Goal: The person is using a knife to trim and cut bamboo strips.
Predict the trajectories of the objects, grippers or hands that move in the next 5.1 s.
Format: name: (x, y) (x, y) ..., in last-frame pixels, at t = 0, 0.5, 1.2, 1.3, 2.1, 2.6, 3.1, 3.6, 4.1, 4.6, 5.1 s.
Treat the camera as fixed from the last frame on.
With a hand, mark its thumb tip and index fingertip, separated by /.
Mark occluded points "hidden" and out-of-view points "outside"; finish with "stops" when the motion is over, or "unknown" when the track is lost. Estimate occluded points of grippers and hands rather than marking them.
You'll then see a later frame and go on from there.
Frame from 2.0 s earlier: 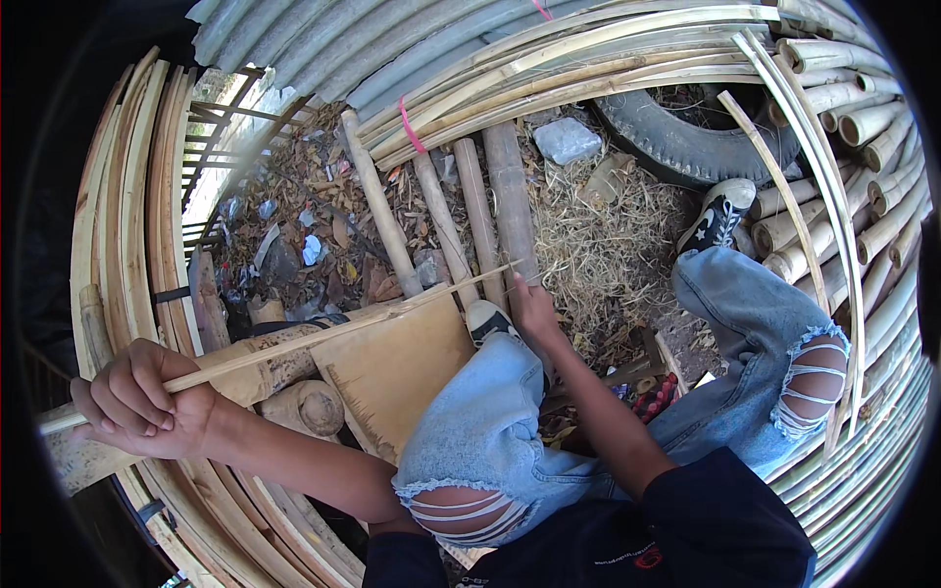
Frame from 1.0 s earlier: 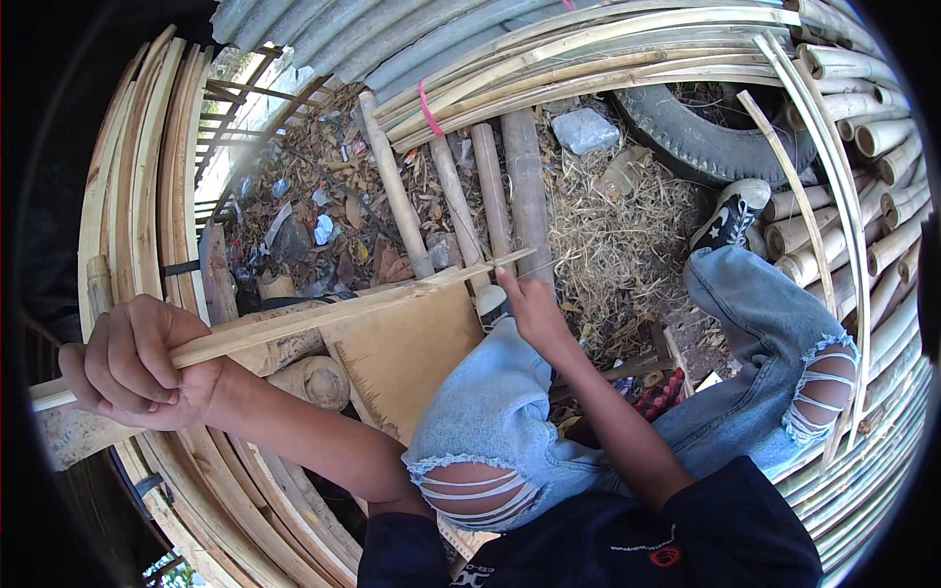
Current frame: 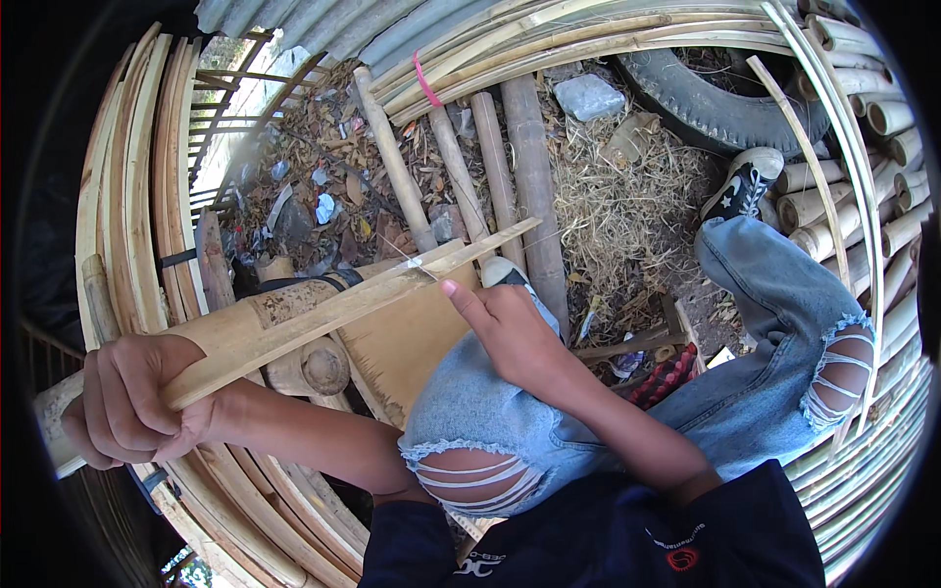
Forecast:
flat bamboo strip: (301, 335) (307, 346) (311, 341) (309, 343) (304, 337) (295, 281) (290, 236) (294, 226) (252, 225) hidden hidden
pink-handled knife: (435, 278) (453, 273) (433, 280) (448, 275) (459, 261) (473, 236) (469, 228) (448, 216) (532, 231) (432, 135) (488, 172)
left hand: (84, 434)/(122, 462) (92, 464)/(139, 481) (83, 443)/(126, 469) (92, 454)/(133, 479) (77, 446)/(112, 466) unknown
right hand: (441, 297)/(481, 335) (462, 289)/(485, 322) (478, 300)/(475, 286) (473, 291)/(485, 309) (495, 264)/(504, 293) (492, 239)/(501, 271) (493, 229)/(495, 262) (477, 225)/(481, 259) (532, 232)/(531, 258) (466, 156)/(492, 227) (531, 193)/(551, 272)

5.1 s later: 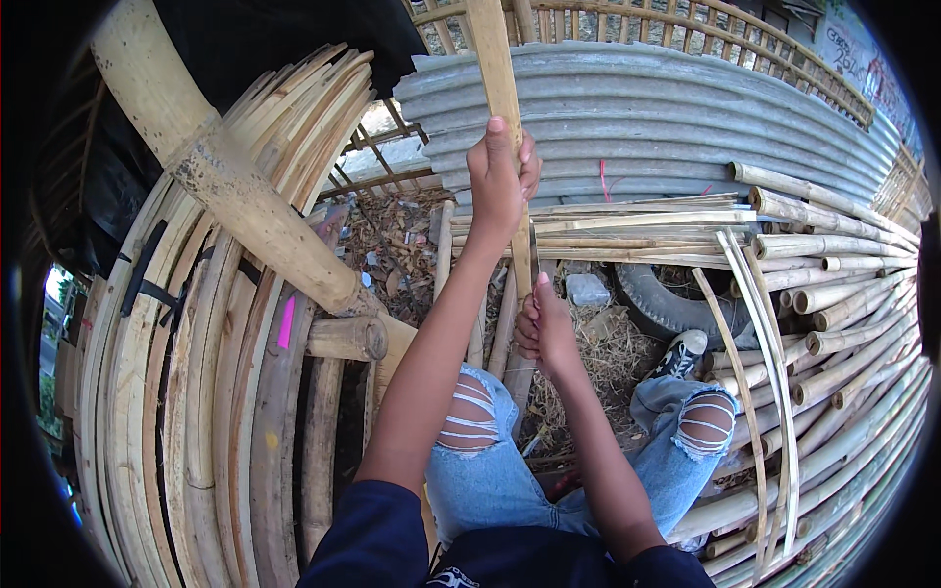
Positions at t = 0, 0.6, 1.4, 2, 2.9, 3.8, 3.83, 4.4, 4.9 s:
flat bamboo strip: (503, 103) (495, 116) (526, 132) (547, 135) (574, 146) (585, 161) (589, 161) (578, 246) (579, 243)
pink-handled knife: (535, 265) (538, 338) (542, 299) (550, 286) (557, 318) (539, 338) (546, 338) (545, 331) (535, 316)
left hand: (489, 117)/(524, 159) (475, 125)/(516, 171) (498, 125)/(535, 165) (519, 121)/(553, 169) (549, 124)/(576, 174) (574, 133)/(595, 181) (575, 132)/(597, 181) (557, 122)/(572, 163) (545, 124)/(564, 169)
right hand: (547, 278)/(541, 319) (542, 340)/(548, 364) (551, 322)/(555, 291) (546, 338)/(552, 307) (557, 328)/(562, 342) (542, 362)/(544, 367) (549, 358)/(551, 364) (542, 339)/(542, 349) (536, 333)/(531, 341)

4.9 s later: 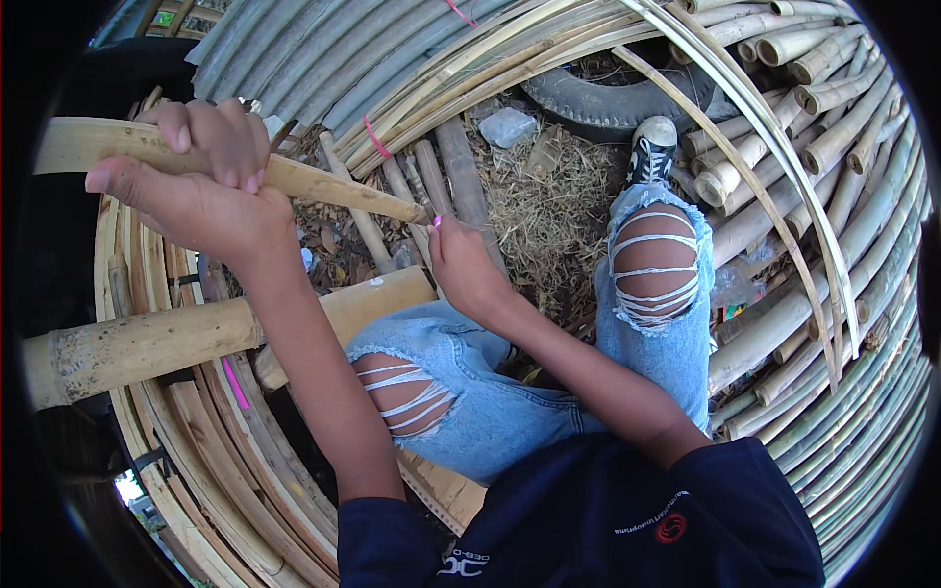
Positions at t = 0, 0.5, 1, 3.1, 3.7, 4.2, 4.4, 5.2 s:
flat bamboo strip: (294, 178) (280, 176) (265, 206) (231, 265) (222, 272) (228, 277) (230, 269) (234, 261)
pink-handled knife: (431, 213) (421, 209) (432, 221) (436, 246) (411, 250) (437, 247) (435, 248) (471, 245)
left hand: (85, 190)/(195, 131) (86, 203)/(182, 144) (83, 244)/(174, 184) (94, 311)/(142, 291) (109, 314)/(145, 290) (108, 324)/(147, 304) (105, 318)/(148, 298) (101, 315)/(148, 289)
right hand: (441, 232)/(445, 240) (428, 223)/(437, 231) (433, 240)/(442, 243) (435, 252)/(443, 256) (419, 263)/(430, 266) (445, 258)/(454, 260) (439, 266)/(444, 270) (472, 251)/(479, 255)

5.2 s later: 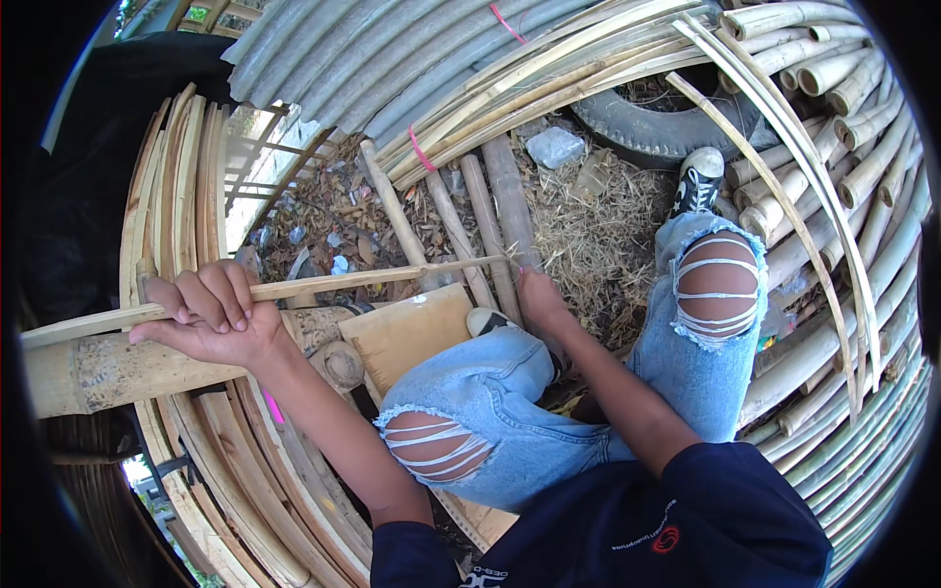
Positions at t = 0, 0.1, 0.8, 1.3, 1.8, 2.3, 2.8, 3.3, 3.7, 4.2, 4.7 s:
flat bamboo strip: (279, 290) (276, 283) (275, 278) (282, 282) (290, 288) (299, 292) (306, 290) stops
pink-handled knife: (516, 266) (499, 255) (509, 267) (496, 262) (532, 289) (511, 272) (508, 276) (511, 276) (499, 263) (513, 266) (520, 266)
left hand: (127, 343)/(181, 319) (125, 335)/(181, 311) (116, 328)/(170, 306) (116, 327)/(168, 313) (120, 326)/(172, 314) (121, 337)/(170, 328) (113, 329)/(166, 335) (106, 330)/(161, 312) (109, 331)/(160, 324) (112, 324)/(164, 322) (115, 316)/(163, 319)
right hand: (517, 272)/(524, 276) (503, 272)/(510, 276) (511, 284)/(515, 287) (499, 270)/(503, 277) (534, 293)/(534, 297) (510, 274)/(505, 292) (505, 285)/(505, 292) (511, 284)/(513, 293) (498, 272)/(501, 280) (513, 275)/(518, 280) (521, 269)/(525, 278)

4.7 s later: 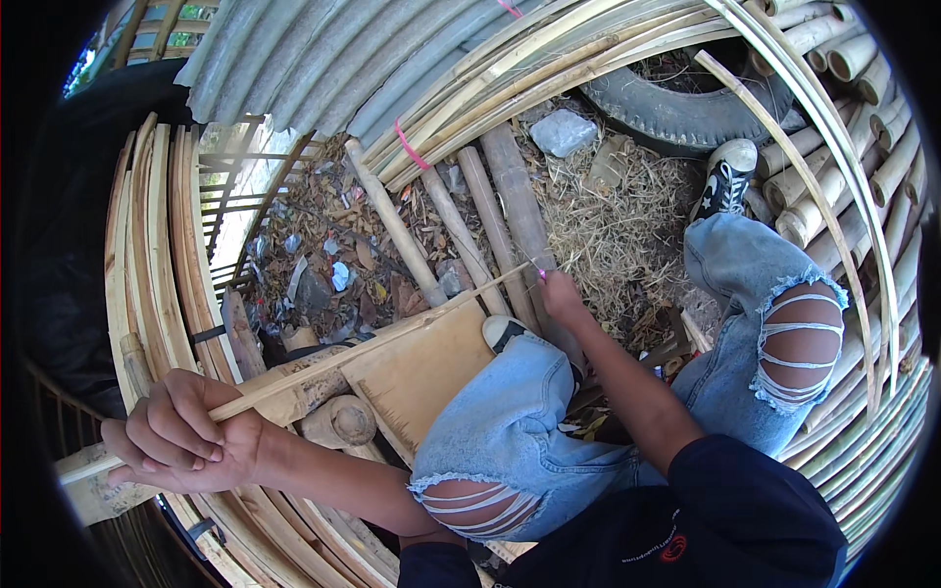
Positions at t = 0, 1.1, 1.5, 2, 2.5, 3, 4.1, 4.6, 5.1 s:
flat bamboo strip: (294, 379) (321, 370) (317, 369) (318, 378) (120, 370) (66, 181) hidden hidden hidden
pink-handled knife: (538, 270) (537, 284) (534, 281) (530, 293) (568, 273) (612, 158) outside (526, 63) (551, 84)
left hand: (107, 471)/(153, 466) (103, 476)/(148, 467) (104, 472)/(148, 471) (104, 477)/(156, 481) (94, 408)/(141, 363) (96, 246)/(176, 198) outside outside (43, 307)/(122, 202)
right hand: (539, 275)/(543, 283) (539, 293)/(543, 299) (533, 291)/(536, 297) (528, 304)/(531, 307) (566, 286)/(574, 290) (605, 175)/(617, 197) (582, 2)/(593, 30) (474, 159)/(509, 109) (520, 138)/(548, 127)

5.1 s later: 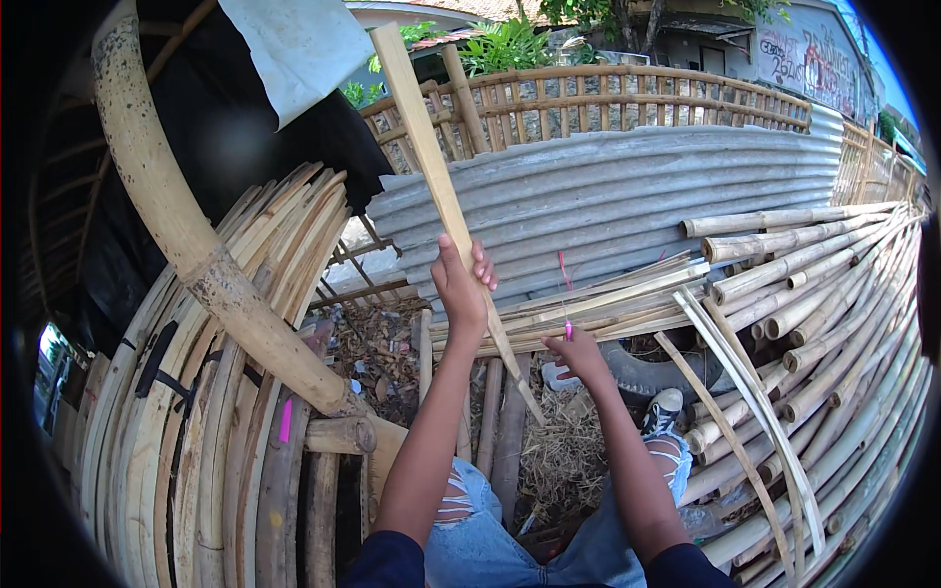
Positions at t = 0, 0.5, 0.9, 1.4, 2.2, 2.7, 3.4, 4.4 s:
flat bamboo strip: (454, 228) (506, 230) (605, 304) (590, 332) (441, 433) (454, 465) (492, 394) (527, 260)
pink-handled knife: (568, 326) (555, 337) (627, 296) (650, 295) (505, 391) (500, 437) (554, 385) (604, 248)
left hand: (435, 237)/(476, 260) (450, 121)/(462, 121) (539, 359)/(575, 343) (472, 427)/(485, 377) outside/(163, 547) unknown
right hand: (545, 343)/(558, 346) (535, 368)/(539, 356) (592, 316)/(599, 306) (617, 290)/(620, 284) (471, 384)/(464, 385) (466, 432)/(459, 435) (540, 363)/(535, 368) (613, 260)/(591, 318)

